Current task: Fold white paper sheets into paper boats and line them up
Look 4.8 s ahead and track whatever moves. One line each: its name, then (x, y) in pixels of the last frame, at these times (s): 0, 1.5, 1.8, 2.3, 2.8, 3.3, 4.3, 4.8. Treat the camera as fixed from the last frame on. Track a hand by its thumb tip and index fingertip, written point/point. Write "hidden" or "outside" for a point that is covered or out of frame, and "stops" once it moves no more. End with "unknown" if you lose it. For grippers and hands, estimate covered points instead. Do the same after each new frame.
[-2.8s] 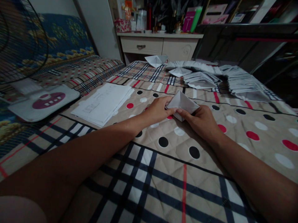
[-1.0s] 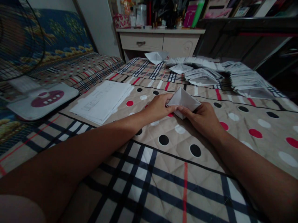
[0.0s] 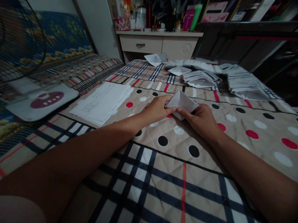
partly folded white paper boat: (181, 103) (181, 103) (181, 103) (181, 104) (181, 102) (181, 99) (178, 99) (180, 97)
left hand: (177, 109)/(177, 106) (176, 109)/(177, 106) (177, 110)/(177, 106) (177, 110)/(177, 106) (177, 105)/(175, 106) (177, 98)/(173, 105) (171, 96)/(169, 89) (174, 96)/(168, 86)
right hand: (176, 109)/(179, 114) (176, 109)/(179, 115) (176, 109)/(180, 115) (177, 108)/(182, 117) (178, 106)/(179, 113) (181, 106)/(183, 114) (182, 105)/(181, 114) (184, 104)/(181, 111)

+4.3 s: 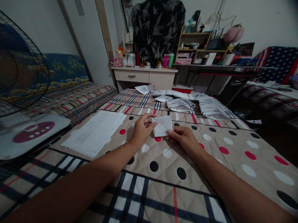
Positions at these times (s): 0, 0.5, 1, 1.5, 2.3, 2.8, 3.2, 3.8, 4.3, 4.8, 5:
partly folded white paper boat: (162, 126) (164, 124) (165, 126) (168, 126) (164, 123) (165, 124) (165, 126) (170, 123) (169, 127) (165, 136) (163, 138)
left hand: (157, 123)/(155, 117) (159, 124)/(154, 115) (160, 125)/(156, 119) (156, 127)/(160, 129) (162, 124)/(157, 115) (161, 124)/(156, 117) (161, 126)/(158, 119) (165, 129)/(160, 120) (160, 129)/(161, 130) (156, 136)/(160, 138) (158, 141)/(162, 139)
right hand: (166, 131)/(167, 138) (167, 130)/(166, 135) (167, 129)/(165, 131) (173, 129)/(172, 130) (170, 127)/(172, 130) (168, 129)/(168, 128) (171, 127)/(172, 118) (171, 127)/(175, 126) (172, 130)/(171, 126) (172, 139)/(166, 136) (170, 141)/(165, 139)

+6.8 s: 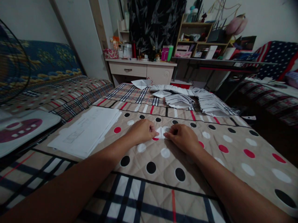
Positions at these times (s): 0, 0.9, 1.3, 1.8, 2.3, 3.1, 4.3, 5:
partly folded white paper boat: (161, 133) (161, 133) (162, 132) (162, 133) (162, 132) (157, 133) (158, 127) (159, 126)
left hand: (157, 134)/(153, 135) (156, 133)/(151, 135) (155, 133)/(152, 135) (157, 136)/(150, 132) (159, 136)/(154, 136) (166, 131)/(157, 135) (135, 103)/(131, 117) (156, 116)/(150, 130)
right hand: (166, 133)/(171, 136) (166, 134)/(171, 136) (169, 136)/(172, 138) (170, 137)/(174, 138) (165, 134)/(168, 135) (157, 139)/(158, 142) (161, 134)/(166, 142) (160, 133)/(164, 139)

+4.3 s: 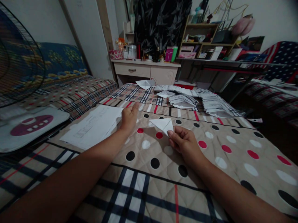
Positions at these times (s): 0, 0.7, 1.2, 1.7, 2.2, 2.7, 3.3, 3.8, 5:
partly folded white paper boat: (163, 125) (164, 124) (168, 122) (167, 122) (158, 127) (165, 134) (172, 129) (168, 127) (165, 138)
left hand: (142, 102)/(136, 115) (161, 115)/(155, 128) (168, 123)/(165, 108) (167, 128)/(168, 116) (160, 129)/(162, 124) (164, 131)/(168, 125) (168, 137)/(172, 132) (169, 132)/(168, 133) (170, 143)/(169, 128)
right hand: (166, 132)/(171, 140) (165, 130)/(169, 137) (169, 128)/(172, 133) (169, 128)/(171, 134) (160, 132)/(164, 139) (170, 129)/(167, 130) (175, 128)/(173, 127) (174, 125)/(173, 132) (166, 136)/(171, 139)

